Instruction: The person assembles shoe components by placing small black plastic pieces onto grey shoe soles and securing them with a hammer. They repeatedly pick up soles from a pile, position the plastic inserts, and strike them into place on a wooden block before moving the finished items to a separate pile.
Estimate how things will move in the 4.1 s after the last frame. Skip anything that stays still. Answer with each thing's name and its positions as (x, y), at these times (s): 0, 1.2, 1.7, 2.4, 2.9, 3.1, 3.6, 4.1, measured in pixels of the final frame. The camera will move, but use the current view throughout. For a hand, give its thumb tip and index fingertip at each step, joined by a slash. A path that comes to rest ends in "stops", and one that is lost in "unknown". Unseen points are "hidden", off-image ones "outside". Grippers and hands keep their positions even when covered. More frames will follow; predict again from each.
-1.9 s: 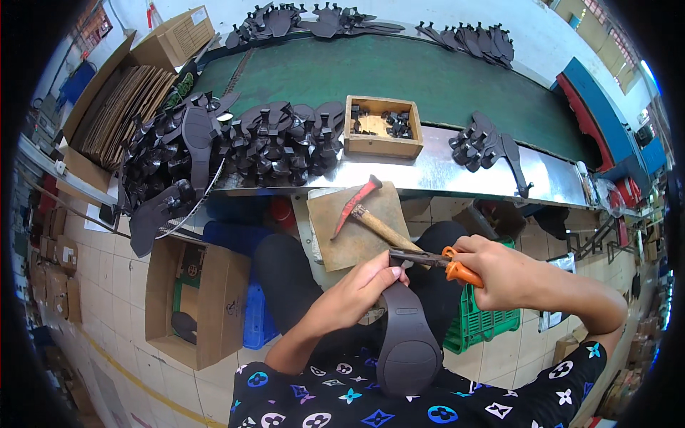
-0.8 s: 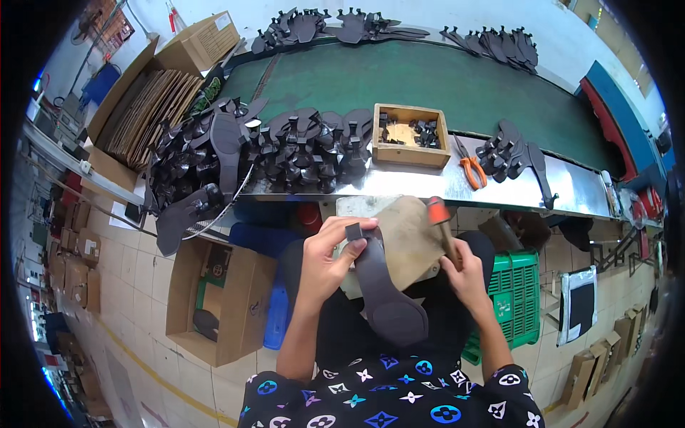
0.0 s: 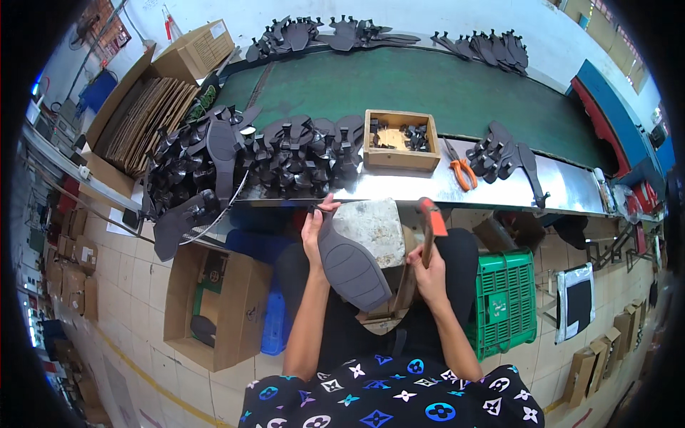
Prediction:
red-headed hammer with wooden handle: (429, 235) (423, 179) (455, 229) (413, 220) (379, 261) stops
tan square pad: (405, 273) (378, 241) (372, 244) stops
grey heeled shoe sole: (349, 262) (343, 302) (399, 263) (401, 329) (392, 349) (401, 351) (415, 340) (201, 114)
left hand: (316, 210)/(332, 207) (315, 246)/(326, 237) (379, 237)/(371, 210) (398, 289)/(406, 279) (398, 325)/(407, 326) (405, 335)/(413, 332) (406, 301)/(404, 294) (198, 134)/(188, 140)
right hand: (410, 251)/(414, 255) (404, 192)/(412, 191) (444, 260)/(442, 253) (424, 240)/(422, 216) (414, 307)/(391, 303) (416, 317)/(391, 311) (411, 295)/(400, 280) (479, 252)/(465, 251)

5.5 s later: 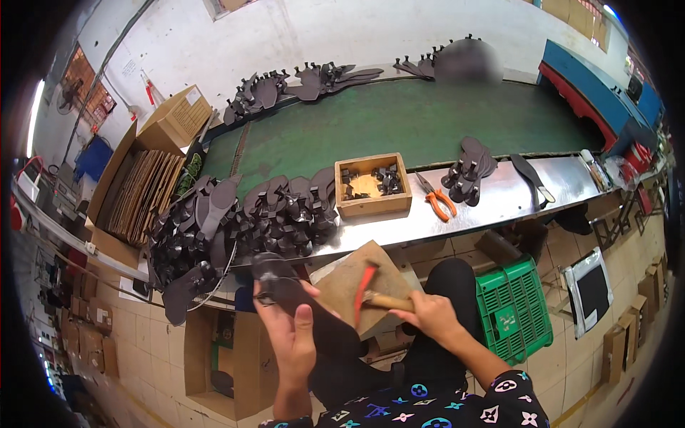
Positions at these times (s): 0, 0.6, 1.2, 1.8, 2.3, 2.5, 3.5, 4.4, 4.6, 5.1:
red-headed hammer with wooden handle: (383, 301) (498, 303) (459, 242) (407, 253) (373, 250) (352, 260) (390, 276) (387, 285) (486, 310) (375, 277)
grey heeled shoe sole: (300, 305) (355, 314) (355, 314) (355, 314) (362, 316) (360, 318) (363, 317) (364, 317) (363, 318) (378, 376)
small black heel tip: hidden hidden (405, 246) (371, 277) (357, 266) (357, 266) (357, 269) (355, 265) (353, 270) (378, 338)
left hand: (304, 304)/(285, 275) (361, 185)/(355, 183) (392, 255)/(389, 249) (363, 288)/(354, 278) (359, 272)/(354, 260) (356, 277)/(351, 263) (358, 277)/(358, 264) (362, 287)/(325, 239) (362, 290)/(331, 245) (372, 353)/(378, 338)
right hand: (394, 314)/(411, 298) (476, 303)/(477, 316) (430, 266)/(428, 248) (379, 283)/(378, 278) (365, 268)/(362, 258) (363, 275)/(356, 263) (389, 304)/(389, 281) (387, 307)/(390, 297) (395, 309)/(400, 295) (389, 296)/(387, 274)

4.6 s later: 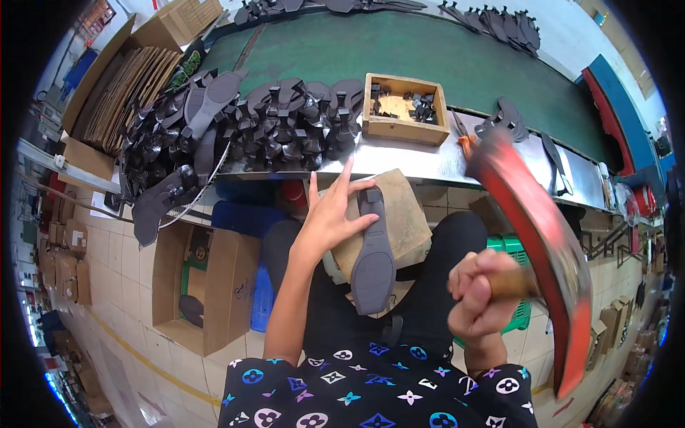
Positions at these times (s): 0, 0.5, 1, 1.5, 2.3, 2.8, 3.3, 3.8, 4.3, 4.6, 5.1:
red-headed hammer with wooden handle: (530, 280) (403, 210) (385, 231) (385, 231) (385, 231) (385, 231) (385, 231) (385, 231) (407, 230) (491, 274) (496, 271)
grey heeled shoe sole: (374, 255) (394, 331) (392, 372) (401, 382) (406, 364) (467, 266) (507, 287) stops
grey heeled shoe sole: (555, 164) (555, 164) (555, 164) (555, 164) (555, 164) (555, 164) (555, 164) (520, 177) (348, 246) (377, 242) (377, 245)
small black heel tip: (372, 196) (401, 284) (417, 327) (430, 340) (415, 321) hidden hidden hidden hidden hidden hidden
left hand: (376, 221)/(352, 161) (391, 302)/(400, 284) (409, 348)/(414, 355) (414, 363)/(422, 357) (413, 340)/(420, 334) (434, 293)/(395, 209) (407, 260)/(397, 212) (431, 231)/(444, 175) (341, 217)/(335, 192) (371, 214)/(357, 180) (409, 112)/(408, 105)
right hand: (432, 254)/(441, 239) (414, 236)/(419, 210) (423, 343)/(404, 316) (433, 353)/(416, 327) (435, 336)/(395, 302) (463, 309)/(464, 293) (549, 220)/(564, 216) (522, 206)/(531, 181) (416, 247)/(432, 236) (471, 273)/(474, 279) (475, 268)/(477, 286)

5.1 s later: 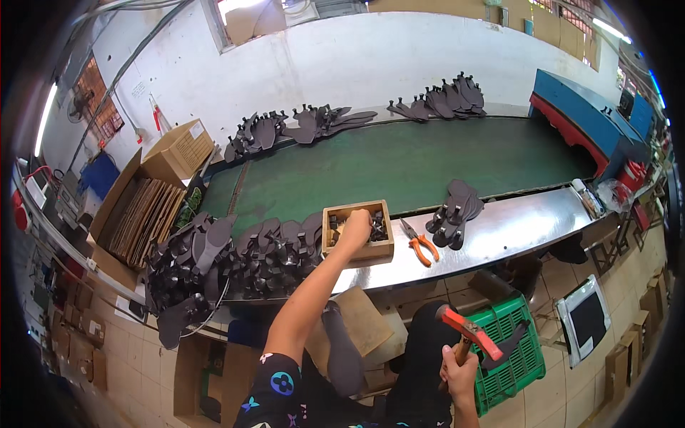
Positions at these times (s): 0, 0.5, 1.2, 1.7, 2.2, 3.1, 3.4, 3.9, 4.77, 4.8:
red-headed hammer with wooden handle: (464, 345) (455, 336) (424, 325) (415, 330) (350, 289) (366, 324) (364, 321) (350, 333) stops
grey heeled shoe sole: (341, 350) (341, 350) (341, 350) (341, 350) (350, 351) (352, 356) (353, 356) (353, 356) (359, 419) (358, 421)
small black heel tip: hidden hidden (372, 331) (371, 349) (336, 304) (339, 313) hidden hidden (371, 387) (371, 390)
left hand: (371, 227)/(370, 221) (361, 231)/(364, 221) (365, 344)/(363, 334) (358, 363)/(375, 364) (342, 311)/(336, 300) (340, 318)/(339, 306) (340, 318)/(338, 306) (349, 330)/(314, 292) (369, 403)/(360, 403) (369, 404)/(360, 405)
right hand: (445, 347)/(451, 362) (436, 339)/(441, 354) (382, 345)/(381, 326) (377, 352)/(375, 340) (343, 308)/(340, 296) (364, 336)/(366, 325) (362, 340)/(365, 331) (361, 353)/(364, 341) (368, 339)/(356, 324) (364, 347)/(352, 331)

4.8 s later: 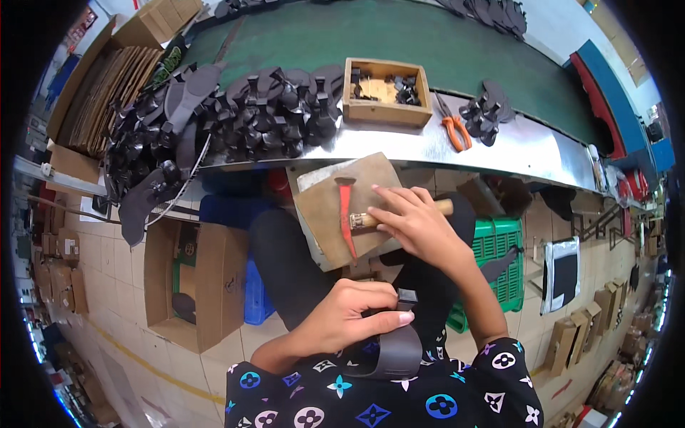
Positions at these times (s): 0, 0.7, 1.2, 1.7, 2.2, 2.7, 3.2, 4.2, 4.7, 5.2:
red-headed hammer with wooden handle: (372, 219) (380, 220) (380, 220) (380, 220) (380, 220) (380, 220) (432, 231) (524, 181) (473, 189) (381, 158)
grey heeled shoe sole: (398, 342) (411, 352) (401, 333) (184, 88) (200, 85) stops
grey heeled shoe sole: hidden hidden hidden hidden (510, 109) (413, 149) (368, 234) (376, 240) (376, 240) (365, 236)
small black heel tip: (407, 296) (415, 316) hidden hidden hidden hidden hidden hidden hidden hidden
small black heel tip: hidden hidden hidden hidden hidden hidden hidden hidden (414, 204) (358, 179)
left hand: (407, 317)/(389, 316) (415, 336)/(424, 328) (394, 293)/(392, 284) (162, 101)/(150, 100) (181, 120)/(167, 107) (358, 157)/(359, 113) (347, 208)/(327, 174) (433, 127)/(415, 69) (400, 217)/(401, 197) (357, 186)/(353, 172)
right hand: (388, 234)/(376, 211) (422, 323)/(396, 312) (393, 292)/(378, 259) (467, 235)/(457, 222) (503, 116)/(509, 111) (407, 167)/(385, 134) (430, 250)/(442, 257) (488, 188)/(477, 180) (421, 219)/(420, 204) (369, 180)/(366, 170)

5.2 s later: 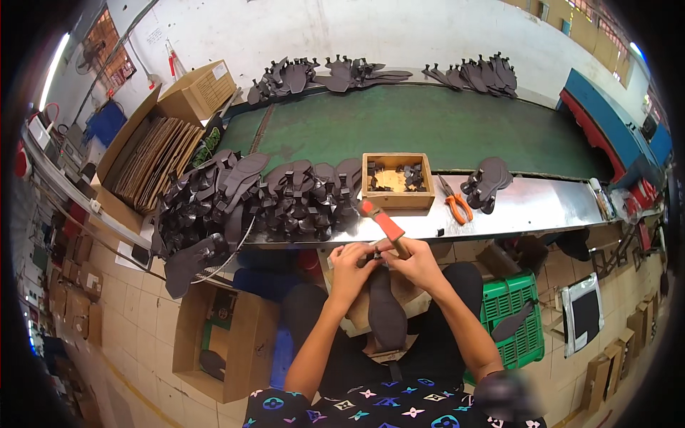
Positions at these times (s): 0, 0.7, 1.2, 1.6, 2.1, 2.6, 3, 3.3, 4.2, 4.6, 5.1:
red-headed hammer with wooden handle: (394, 238) (390, 243) (410, 271) (476, 310) (415, 280) (380, 289) (383, 300) stops
grey heeled shoe sole: (384, 303) (387, 304) (388, 306) (386, 302) (389, 306) (390, 376) (392, 385) (408, 376) (231, 164) (234, 171) (256, 169)
small black heel tip: (377, 256) (376, 261) (379, 261) (376, 260) (382, 262) (397, 337) (407, 351) hidden hidden hidden hidden
left hand: (376, 262)/(373, 250) (379, 269)/(376, 256) (379, 270)/(378, 253) (382, 282)/(343, 230) (382, 280)/(373, 246) (395, 353)/(402, 355) (402, 363)/(417, 376) (411, 348)/(411, 355) (203, 179)/(200, 171) (205, 197)/(200, 172) (473, 180)/(463, 168)
right hand: (385, 257)/(383, 249) (393, 265)/(390, 252) (410, 296)/(417, 288) (428, 311)/(429, 292) (426, 308)/(428, 301) (403, 299)/(394, 281) (409, 359)/(389, 339) (407, 340)/(391, 325) (466, 258)/(459, 255) (435, 229)/(435, 223) (514, 288)/(512, 281)

